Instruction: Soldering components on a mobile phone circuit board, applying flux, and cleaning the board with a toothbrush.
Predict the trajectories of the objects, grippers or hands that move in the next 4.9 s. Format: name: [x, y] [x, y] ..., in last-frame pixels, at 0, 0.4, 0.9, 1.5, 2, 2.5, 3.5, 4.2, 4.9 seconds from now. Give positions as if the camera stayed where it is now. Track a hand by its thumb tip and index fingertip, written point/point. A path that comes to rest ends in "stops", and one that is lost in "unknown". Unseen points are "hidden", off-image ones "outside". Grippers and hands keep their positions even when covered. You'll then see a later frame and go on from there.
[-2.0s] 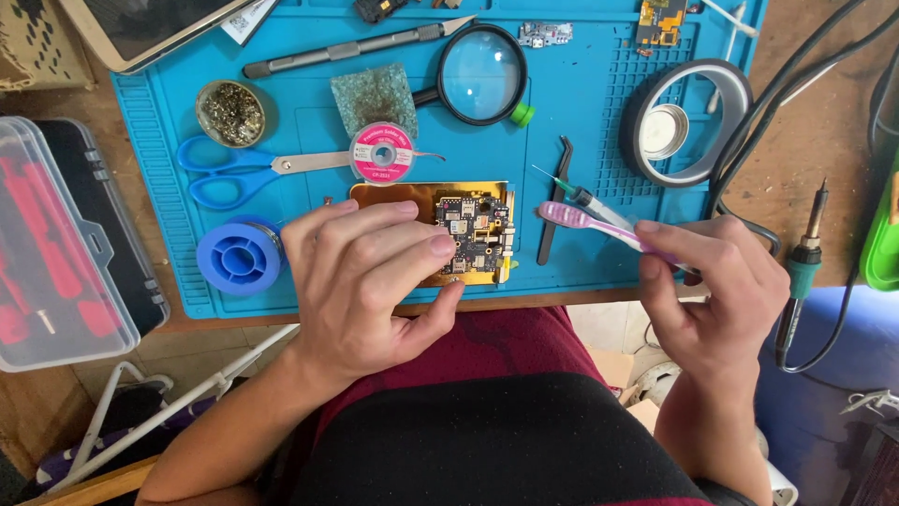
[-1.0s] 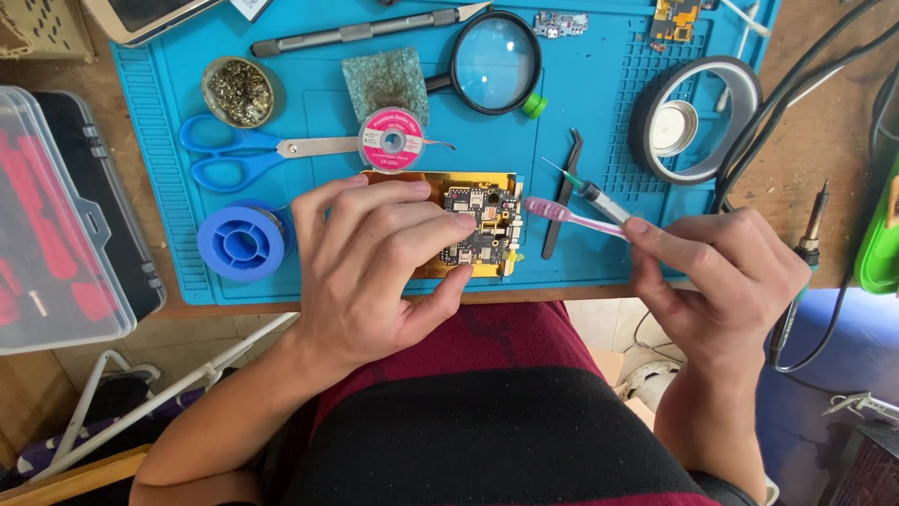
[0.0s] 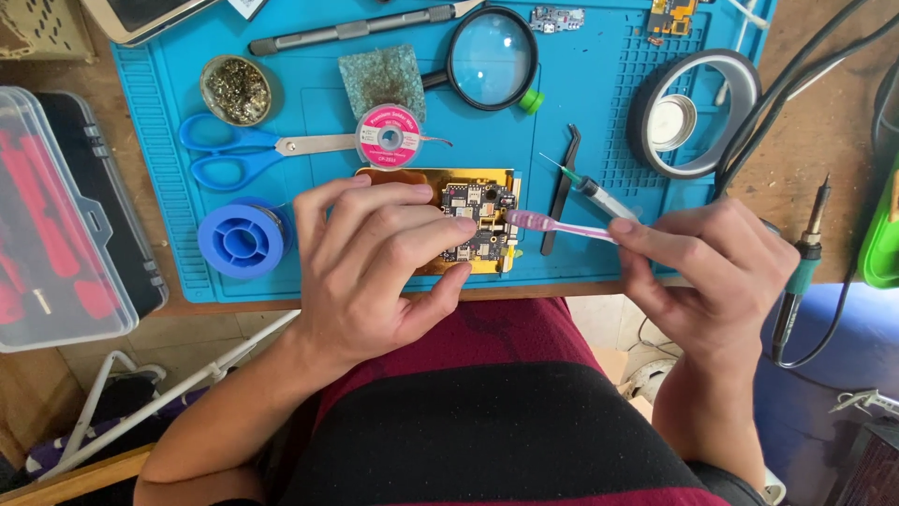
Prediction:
pink and white toothbrush: [618, 236] [631, 234] [634, 229] [629, 238] [639, 226] [621, 228] [638, 230] [666, 222] [665, 232]
left hand: [469, 254]/[463, 229] [470, 252]/[465, 234] [469, 256]/[465, 235] [475, 260]/[473, 258] [482, 378]/[409, 345] [440, 479]/[387, 364] [449, 476]/[391, 364] [467, 450]/[393, 356] [472, 438]/[392, 358]
right hand: [623, 226]/[619, 227] [639, 221]/[633, 226] [648, 214]/[637, 221] [641, 225]/[633, 227] [658, 225]/[658, 231] [637, 241]/[639, 232] [631, 233]/[648, 229] [668, 222]/[676, 215] [669, 233]/[666, 223]

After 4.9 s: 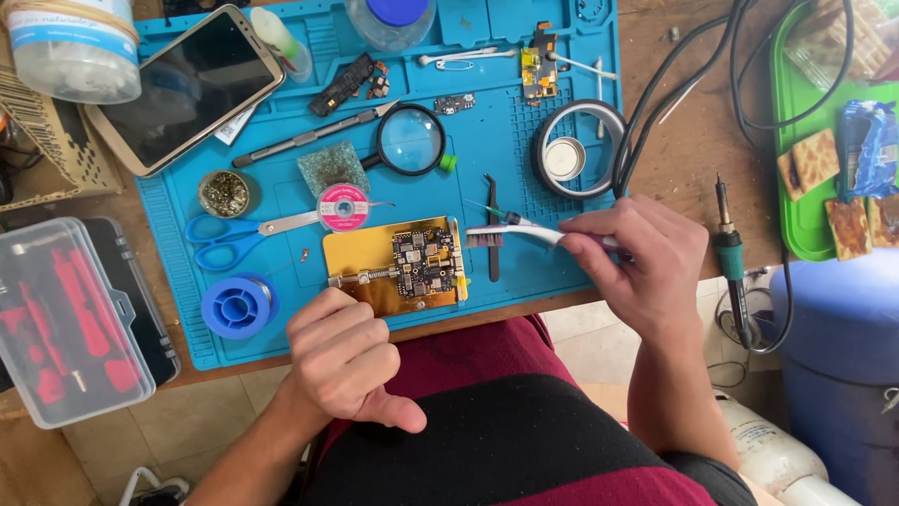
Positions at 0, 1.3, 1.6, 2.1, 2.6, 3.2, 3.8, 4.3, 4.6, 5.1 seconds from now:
pink and white toothbrush: [565, 239] [541, 245] [544, 244] [540, 249] [545, 244] [539, 252] [557, 247] [534, 219] [533, 204] [533, 204]
left hand: [427, 427]/[364, 380] [427, 391]/[370, 372] [428, 391]/[371, 373] [431, 392]/[374, 375] [432, 390]/[373, 375] [432, 385]/[373, 375] [430, 381]/[371, 374] [428, 380]/[375, 376] [423, 373]/[375, 379] [424, 373]/[383, 376]
right hand: [564, 238]/[567, 233] [530, 250]/[543, 236] [532, 247]/[548, 235] [529, 253]/[545, 241] [533, 244]/[546, 237] [526, 254]/[543, 246] [545, 246]/[562, 238] [536, 230]/[563, 211] [497, 96]/[507, 78] [432, 62]/[464, 89]

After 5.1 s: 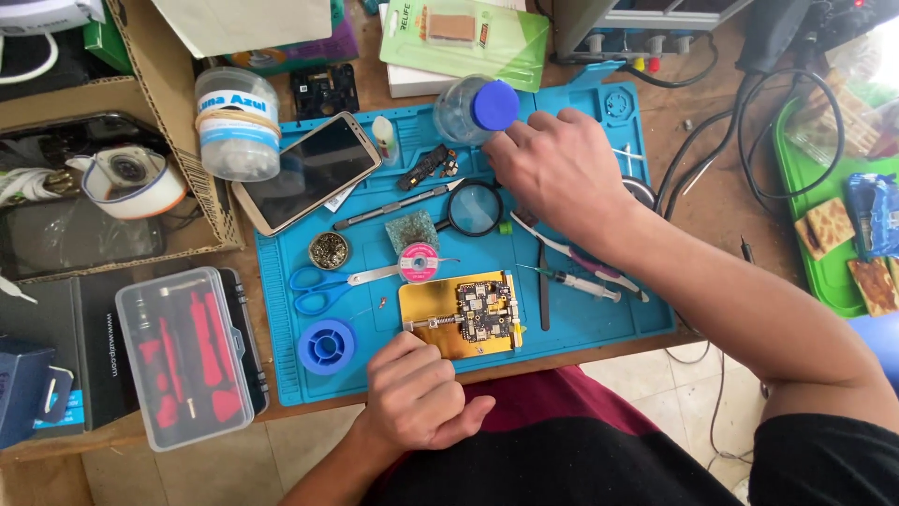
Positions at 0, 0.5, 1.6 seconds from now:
right hand: [493, 145]/[519, 164] [502, 157]/[520, 144] [513, 142]/[537, 156]

